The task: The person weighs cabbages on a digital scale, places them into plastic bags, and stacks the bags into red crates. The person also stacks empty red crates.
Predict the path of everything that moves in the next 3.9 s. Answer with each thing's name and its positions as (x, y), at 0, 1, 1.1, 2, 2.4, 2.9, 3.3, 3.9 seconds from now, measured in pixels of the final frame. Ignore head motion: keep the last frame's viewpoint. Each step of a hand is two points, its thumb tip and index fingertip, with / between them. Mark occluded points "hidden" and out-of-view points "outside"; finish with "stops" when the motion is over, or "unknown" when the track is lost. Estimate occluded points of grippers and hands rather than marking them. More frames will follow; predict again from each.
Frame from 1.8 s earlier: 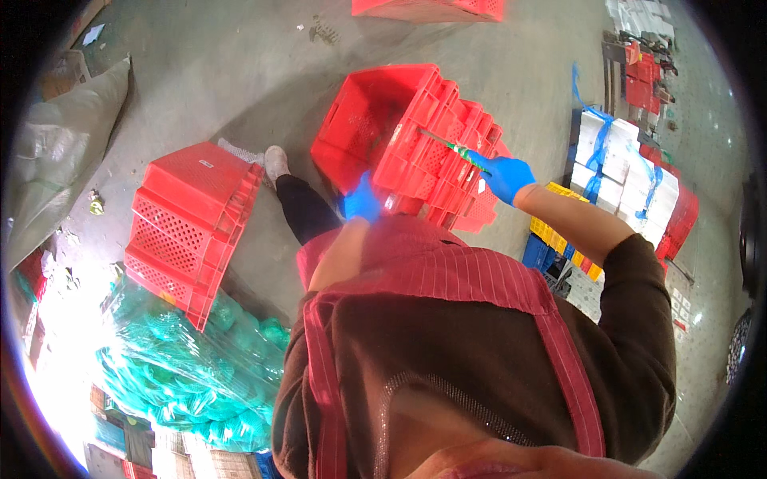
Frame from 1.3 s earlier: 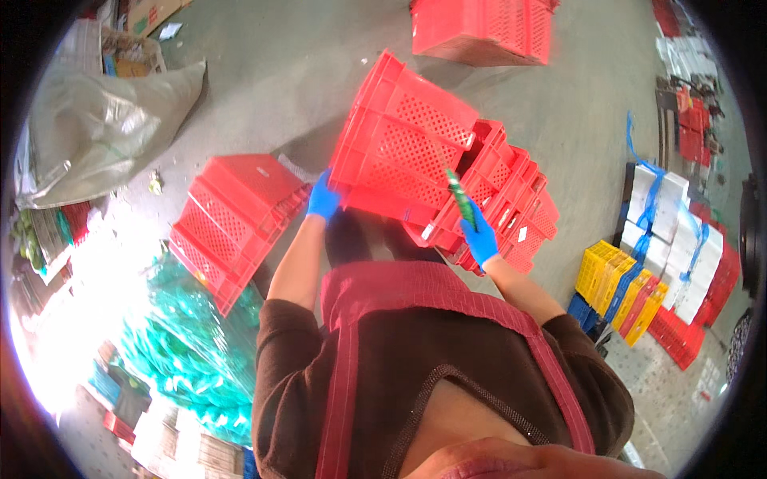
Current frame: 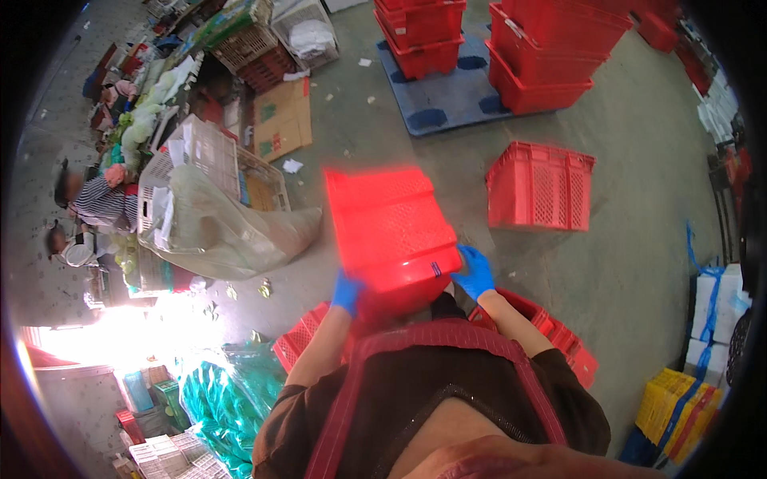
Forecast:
red plastic crate: (389, 239) (325, 113) (321, 105) outside outside outside outside outside
left hand: (363, 286)/(355, 267) (291, 168)/(288, 151) (286, 159)/(283, 142) unknown
right hand: (453, 275)/(462, 248) (352, 149)/(347, 121) (347, 141)/(342, 113) outside outside outside outside outside

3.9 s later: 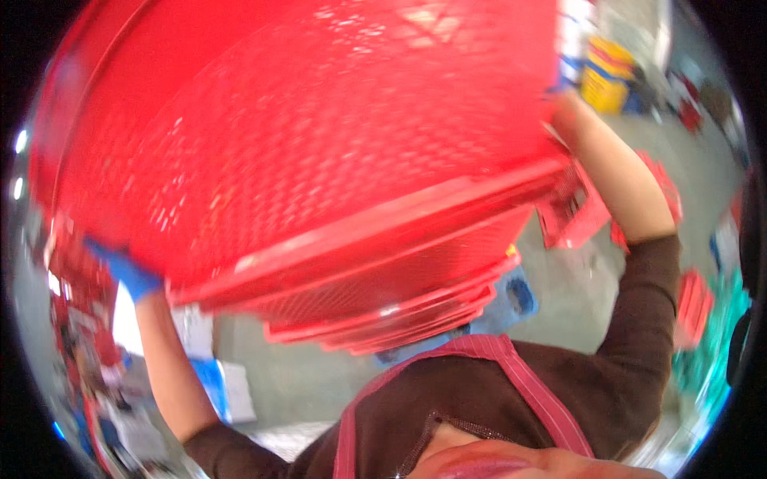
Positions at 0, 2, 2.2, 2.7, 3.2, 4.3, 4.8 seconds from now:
red plastic crate: (312, 132) (228, 314) (228, 314) hidden hidden hidden hidden
left hand: (95, 238)/(105, 217) outside outside unknown
right hand: (530, 36)/(503, 31) (414, 450)/(416, 449) outside unknown

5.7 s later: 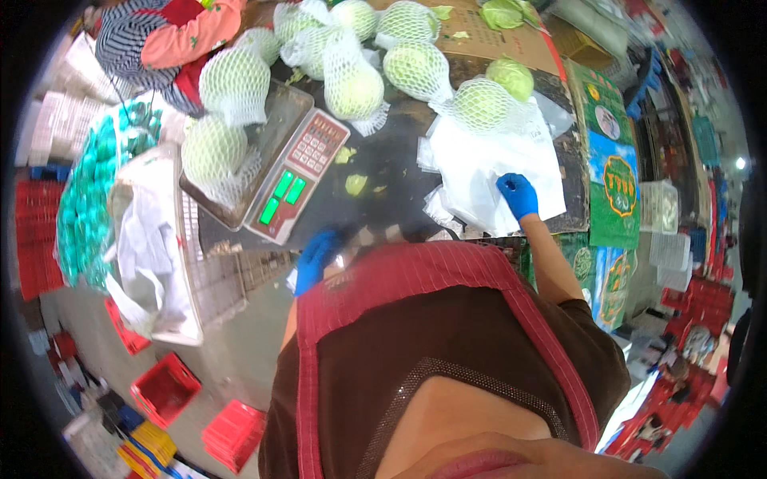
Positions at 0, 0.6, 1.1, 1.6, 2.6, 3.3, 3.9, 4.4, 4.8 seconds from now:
cabbage in white foam net: (216, 153) (216, 153) (216, 153) (216, 153) (216, 153) (221, 155) (277, 160) (366, 213) (383, 270)
cabbage in white foam net: (234, 84) (234, 84) (234, 84) (234, 84) (234, 84) (233, 82) (321, 91) (410, 167) (438, 183)
clear plastic bag: (494, 165) (531, 154) (484, 105) (401, 153) (429, 187) (243, 118) (295, 129) (385, 189) (412, 245)
left hand: (328, 242)/(334, 233) (381, 193)/(390, 187) (420, 124)/(431, 112) (402, 168)/(387, 173) (363, 206)/(371, 187) (202, 182)/(214, 173) (206, 158)/(232, 157) (308, 235)/(301, 221) (369, 227)/(370, 196)
right hand: (498, 185)/(499, 181) (581, 133)/(568, 123) (517, 159)/(523, 148) (452, 174)/(445, 167) (465, 92)/(461, 88) outside (326, 43)/(317, 56) (466, 102)/(460, 96) (564, 70)/(527, 47)

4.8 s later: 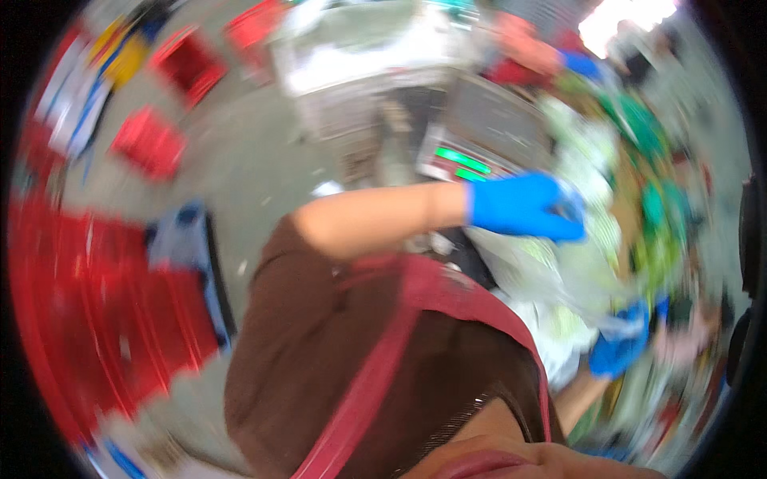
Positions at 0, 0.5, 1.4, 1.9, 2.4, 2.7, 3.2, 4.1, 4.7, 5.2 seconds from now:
cabbage in white foam net: (518, 257) (499, 246) (480, 235) (510, 258) (471, 458) (454, 461) (473, 464) stops
cabbage in white foam net: (573, 275) (543, 279) (507, 283) (496, 315) (492, 458) (475, 470) (487, 464) stops
clear plastic bag: (551, 269) (536, 291) (498, 263) (506, 291) (474, 457) (458, 466) (479, 475) stops
pale green cabbage: (598, 282) (598, 282) (598, 282) (598, 282) (597, 282) (592, 276) (610, 278) (538, 123) (536, 115) (536, 115)
cabbage in white foam net: (598, 232) (598, 232) (598, 232) (598, 232) (598, 232) (598, 232) (598, 232) (598, 232) (596, 232) (541, 147)
left hand: (575, 234)/(576, 232) (543, 273)/(551, 276) (514, 187)/(507, 188) (581, 253)/(592, 250) (594, 295)/(606, 262) (592, 286)/(607, 260) (617, 256)/(610, 263) (546, 172)/(560, 152) (600, 235)/(591, 207) (534, 145)/(514, 102)
right hand: (641, 327)/(642, 300) (567, 280)/(556, 259) (512, 287)/(512, 281) (528, 341)/(527, 336) (472, 475)/(474, 473) outside (534, 457)/(543, 465) (579, 342)/(586, 337) (611, 245)/(600, 244) (536, 192)/(555, 173)

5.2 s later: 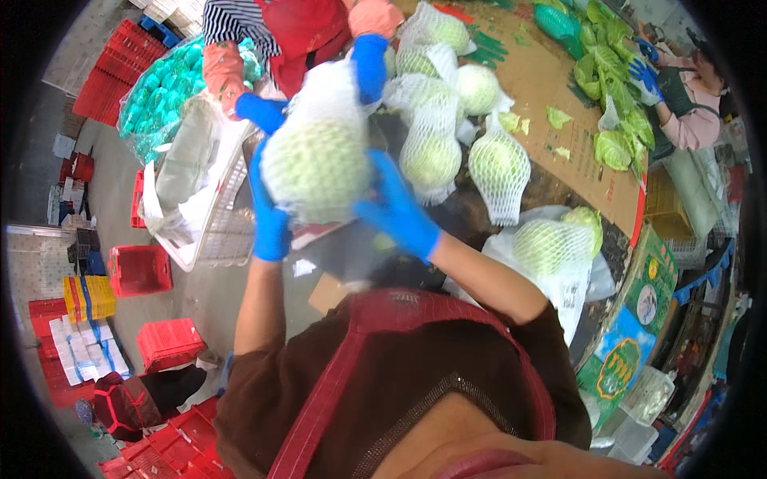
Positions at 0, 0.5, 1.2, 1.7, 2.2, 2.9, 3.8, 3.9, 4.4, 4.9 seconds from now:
cabbage in white foam net: (316, 165) (270, 168) (268, 161) stops
clear plastic bag: hidden hidden (520, 297) (579, 313) (510, 254) (452, 251) (445, 277) (435, 295) (342, 247) (306, 150)
left hand: (296, 187)/(271, 146) (243, 180)/(234, 165) (370, 275)/(378, 268) (515, 293)/(533, 258) (435, 267)/(472, 273) (431, 276)/(435, 278) (378, 262)/(344, 202) (428, 272)/(429, 223) (195, 279)/(238, 231) (194, 248)/(242, 226)
right hand: (357, 208)/(371, 154) (301, 196)/(309, 168) (545, 308)/(549, 305) (621, 372)/(632, 361) (559, 290)/(567, 281) (515, 264)/(520, 257) (552, 276)/(542, 264) (462, 329)/(461, 285) (497, 236)/(483, 233) (425, 50)/(425, 33)

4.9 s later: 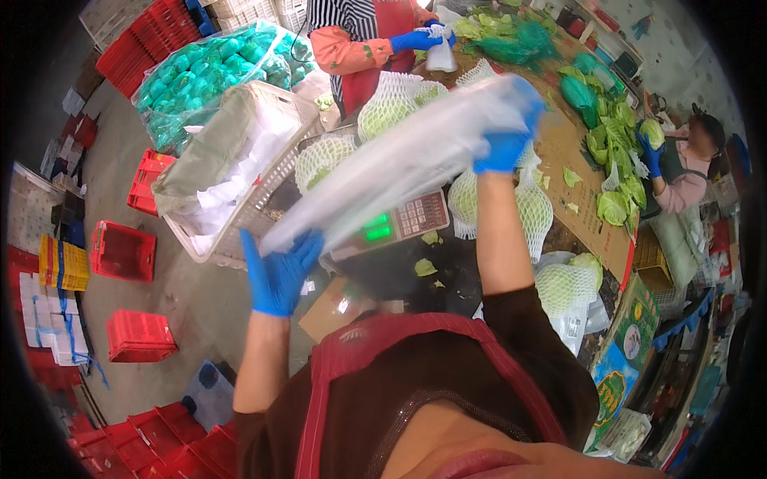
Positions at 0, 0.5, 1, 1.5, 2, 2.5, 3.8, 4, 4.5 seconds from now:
pale green cabbage: (389, 114) (392, 133) (474, 241) (520, 335) (547, 355) (495, 306) (589, 333) (617, 374) (627, 367)
cabbage in white foam net: (324, 164) (337, 174) (396, 232) (486, 305) (455, 295) (438, 289) (572, 391) (590, 396) (606, 391)
clear plastic bag: (395, 162) (366, 156) (435, 231) (527, 332) (560, 347) (467, 289) (582, 363) (600, 386) (615, 380)
pale green cabbage: (586, 269) (586, 269) (586, 269) (586, 269) (586, 269) (586, 269) (586, 269) (588, 271) (568, 252)
left hand: (243, 232)/(297, 222) (306, 151)/(336, 175) (331, 202)/(340, 195) (403, 260)/(396, 300) (524, 333)/(534, 341) (432, 183)/(429, 185) (554, 251)/(553, 233) (591, 275)/(590, 243) (582, 231)/(572, 237)
right hand: (505, 106)/(501, 91) (407, 105)/(397, 120) (553, 228)/(537, 213) (625, 352)/(619, 344) (615, 336)/(598, 319) (486, 338)/(478, 332) (609, 393)/(613, 388) (606, 387)/(613, 388) (607, 300)/(609, 293)

